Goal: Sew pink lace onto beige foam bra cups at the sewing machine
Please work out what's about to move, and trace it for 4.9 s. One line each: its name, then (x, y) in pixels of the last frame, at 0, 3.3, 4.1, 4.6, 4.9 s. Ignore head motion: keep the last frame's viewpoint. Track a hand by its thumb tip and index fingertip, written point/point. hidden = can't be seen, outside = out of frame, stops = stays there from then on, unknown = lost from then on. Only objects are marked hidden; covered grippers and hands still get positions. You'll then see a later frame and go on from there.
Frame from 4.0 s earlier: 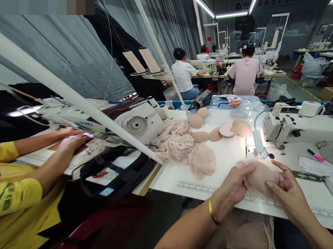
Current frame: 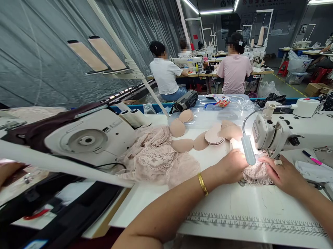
pink lace bra cup with foam pad: (256, 172) (256, 170) (250, 163) (236, 139) (236, 136)
sheer pink lace piece: (183, 169) (183, 169) (183, 169) (183, 169) (185, 176)
left hand: (246, 169)/(250, 168) (247, 168)/(246, 173) (248, 170)/(244, 176) (245, 157)/(243, 162) (225, 198)/(225, 191)
right hand: (268, 165)/(259, 160) (269, 163)/(264, 161) (263, 172)/(255, 173) (262, 167)/(256, 167) (265, 171)/(258, 169)

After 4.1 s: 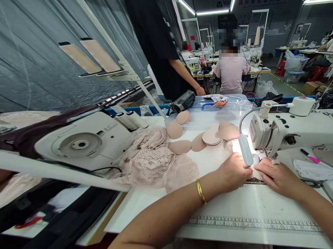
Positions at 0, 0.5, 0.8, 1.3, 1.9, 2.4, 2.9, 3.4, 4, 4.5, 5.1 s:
pink lace bra cup with foam pad: (249, 163) (234, 139) (234, 135) stops
sheer pink lace piece: (182, 172) (182, 172) (179, 181) (202, 205) (225, 218) (224, 214) (225, 214) (226, 227) (231, 184) (223, 161) (222, 161)
beige oval foam pad: (180, 147) (180, 147) (180, 147) (180, 147) (180, 147) (179, 148) (174, 132) (218, 189) (234, 175) (243, 172) (247, 173)
left hand: (247, 170)/(243, 176) (243, 157)/(242, 163) (224, 199)/(224, 192) (219, 227)/(222, 225) (218, 212)/(216, 208) (198, 157)/(199, 148) (179, 142)/(183, 141) (215, 182)/(214, 173) unknown
right hand: (262, 172)/(254, 173) (260, 167)/(255, 167) (264, 171)/(257, 169) (244, 198)/(236, 191) (234, 184)/(234, 189) (237, 180)/(235, 173) (236, 181)/(233, 179) (234, 185)/(233, 176) (250, 182)/(240, 183) (259, 174)/(248, 177) (261, 175)/(252, 180)

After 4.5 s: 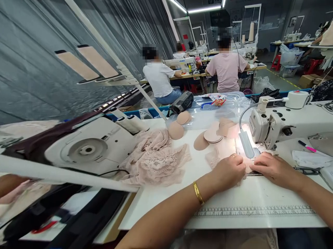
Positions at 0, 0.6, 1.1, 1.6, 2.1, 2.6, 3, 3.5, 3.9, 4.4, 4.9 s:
sheer pink lace piece: (225, 156) (224, 157) (223, 156) (230, 148) (227, 144) (232, 177) (238, 185) (242, 185) (254, 191) (252, 191) (254, 189)
beige oval foam pad: (244, 165) (248, 166) (248, 164) (249, 163) (237, 146) (237, 184) (246, 190) (252, 187) (255, 192) (256, 191) (257, 190)
left hand: (244, 169)/(238, 174) (246, 170)/(243, 171) (247, 169)/(247, 169) unknown
right hand: (260, 166)/(249, 169) (261, 166)/(254, 172) (260, 166)/(251, 166) (262, 161)/(252, 160) (259, 161)/(254, 163) (244, 194)/(241, 176) (262, 201)/(259, 180) (262, 194)/(263, 174) (268, 197)/(262, 172) (268, 194)/(264, 167) (267, 192)/(266, 165)

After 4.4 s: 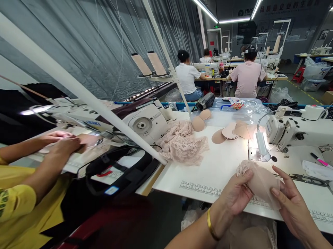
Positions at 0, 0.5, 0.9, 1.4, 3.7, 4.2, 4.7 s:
sheer pink lace piece: (259, 183) (260, 182) (260, 181) (262, 178) (264, 188) (262, 185) (262, 177)
beige oval foam pad: (262, 182) (263, 182) (265, 180) (267, 177) (261, 169) (260, 166) (260, 164)
left hand: (252, 170)/(254, 166) (255, 168)/(257, 167) (258, 171)/(259, 164) (263, 164)/(263, 161) (247, 173)/(252, 178) (242, 168)/(249, 175) (242, 160)/(248, 166)
right hand: (273, 188)/(272, 168) (272, 186)/(273, 166) (273, 183)/(274, 164) (271, 182)/(277, 163) unknown

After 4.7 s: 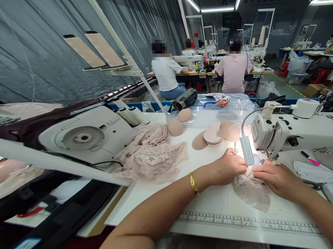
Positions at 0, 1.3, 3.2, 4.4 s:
sheer pink lace piece: (252, 188) (257, 177) (256, 177) (251, 170)
beige oval foam pad: (250, 173) (254, 167) (252, 167) (251, 164)
left hand: (229, 169)/(237, 176) (246, 165)/(243, 174) (241, 177)/(244, 176) (249, 186)/(245, 168)
right hand: (263, 174)/(252, 178) (269, 167)/(258, 166) (267, 170)/(256, 170) (264, 172)/(254, 167)

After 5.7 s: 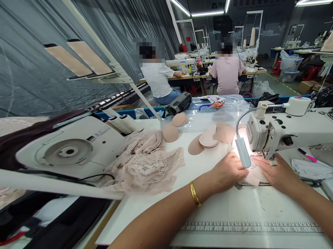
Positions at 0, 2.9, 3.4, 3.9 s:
sheer pink lace piece: (251, 170) (237, 147) (233, 135) (229, 120)
beige oval foam pad: (251, 170) (237, 145) (234, 132) (231, 117)
left hand: (241, 168)/(240, 177) (242, 157)/(241, 161) unknown
right hand: (266, 165)/(252, 160) (261, 168)/(253, 169) stops

